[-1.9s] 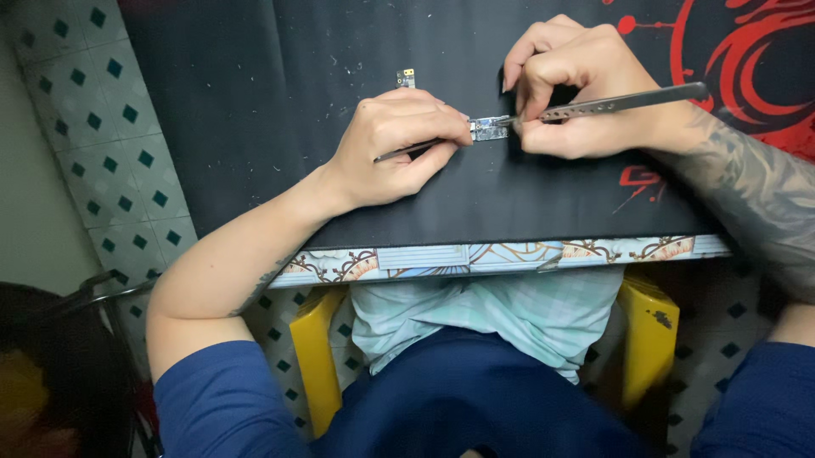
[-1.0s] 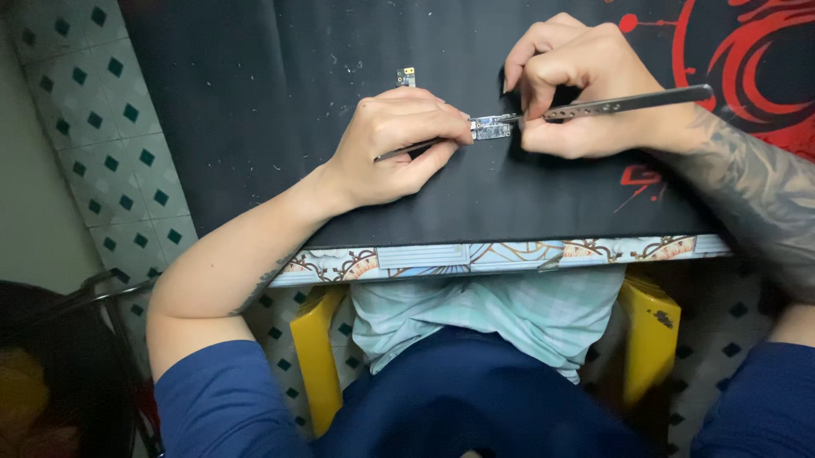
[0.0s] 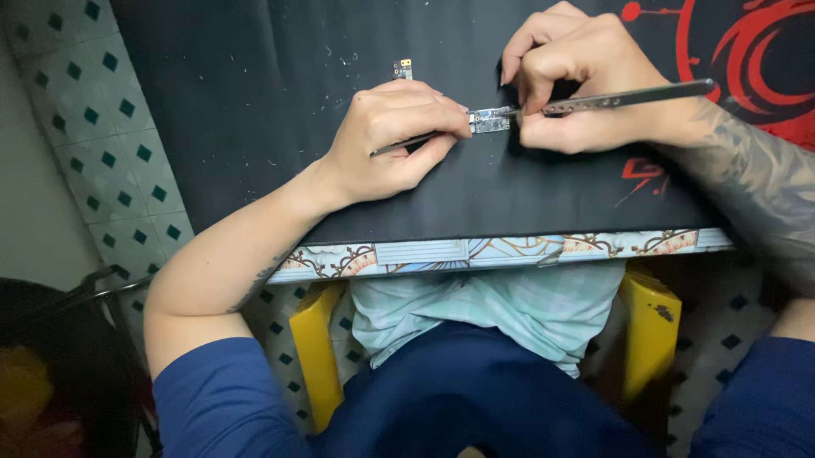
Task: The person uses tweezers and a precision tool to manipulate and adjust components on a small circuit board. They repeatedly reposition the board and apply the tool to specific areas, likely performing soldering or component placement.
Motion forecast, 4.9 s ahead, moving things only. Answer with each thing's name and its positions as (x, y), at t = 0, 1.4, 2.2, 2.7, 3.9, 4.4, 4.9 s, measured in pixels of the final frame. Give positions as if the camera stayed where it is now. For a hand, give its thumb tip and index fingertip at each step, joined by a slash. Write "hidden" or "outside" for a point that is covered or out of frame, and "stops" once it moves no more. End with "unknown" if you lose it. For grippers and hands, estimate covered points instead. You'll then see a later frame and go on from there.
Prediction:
right hand: (522, 121)/(545, 118) (515, 125)/(535, 126) (512, 124)/(538, 124) (508, 126)/(536, 123) (509, 126)/(531, 127) (511, 128)/(529, 129) (505, 133)/(528, 129)

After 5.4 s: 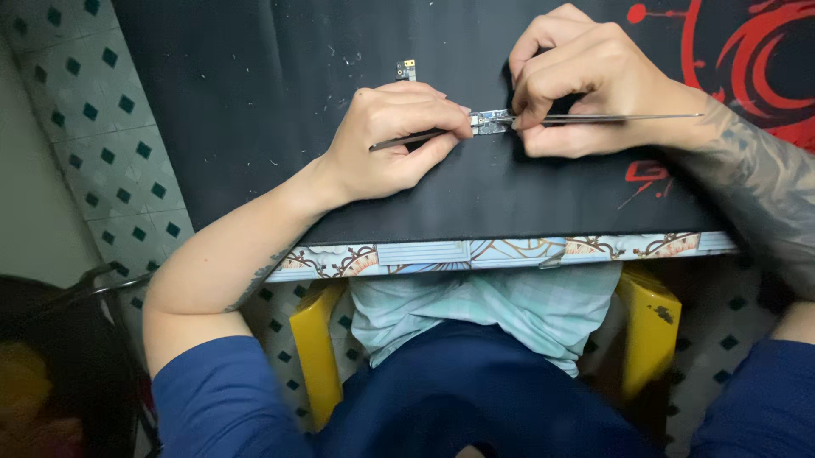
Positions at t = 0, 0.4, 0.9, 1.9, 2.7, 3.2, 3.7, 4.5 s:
perforated metal tweezers: (601, 118) (604, 118) (613, 88) (631, 87) (626, 89) (630, 86) (625, 93) (621, 94)
thin dark precision tool: (418, 136) (417, 137) (417, 138) (433, 116) (440, 125) stops
left hand: (458, 128)/(469, 134) (458, 127)/(465, 133) (467, 133)/(468, 136) (478, 104)/(483, 114) (478, 113)/(487, 126) stops
right hand: (511, 138)/(536, 134) (511, 136)/(544, 135) (516, 100)/(525, 95) (526, 110)/(539, 98) (525, 113)/(552, 116) (536, 107)/(555, 114) (537, 117)/(555, 118) (530, 119)/(555, 120)

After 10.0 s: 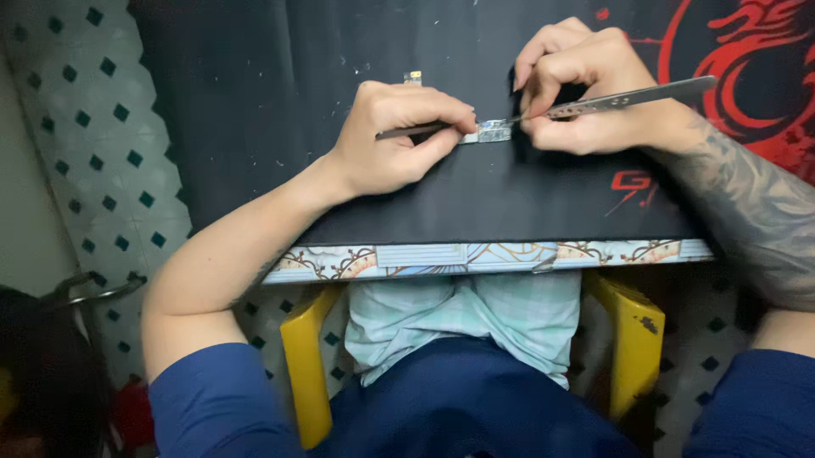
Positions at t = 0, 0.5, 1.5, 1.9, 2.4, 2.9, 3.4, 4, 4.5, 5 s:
perforated metal tweezers: (611, 102) (592, 110) (590, 118) stops
right hand: (525, 123)/(549, 123) (500, 138)/(531, 134) (507, 134)/(535, 134) (503, 136)/(527, 139) (502, 136)/(527, 139) (500, 135)/(527, 138) (502, 136)/(529, 136) (501, 138)/(527, 141) (505, 137)/(529, 140) (508, 135)/(529, 142)

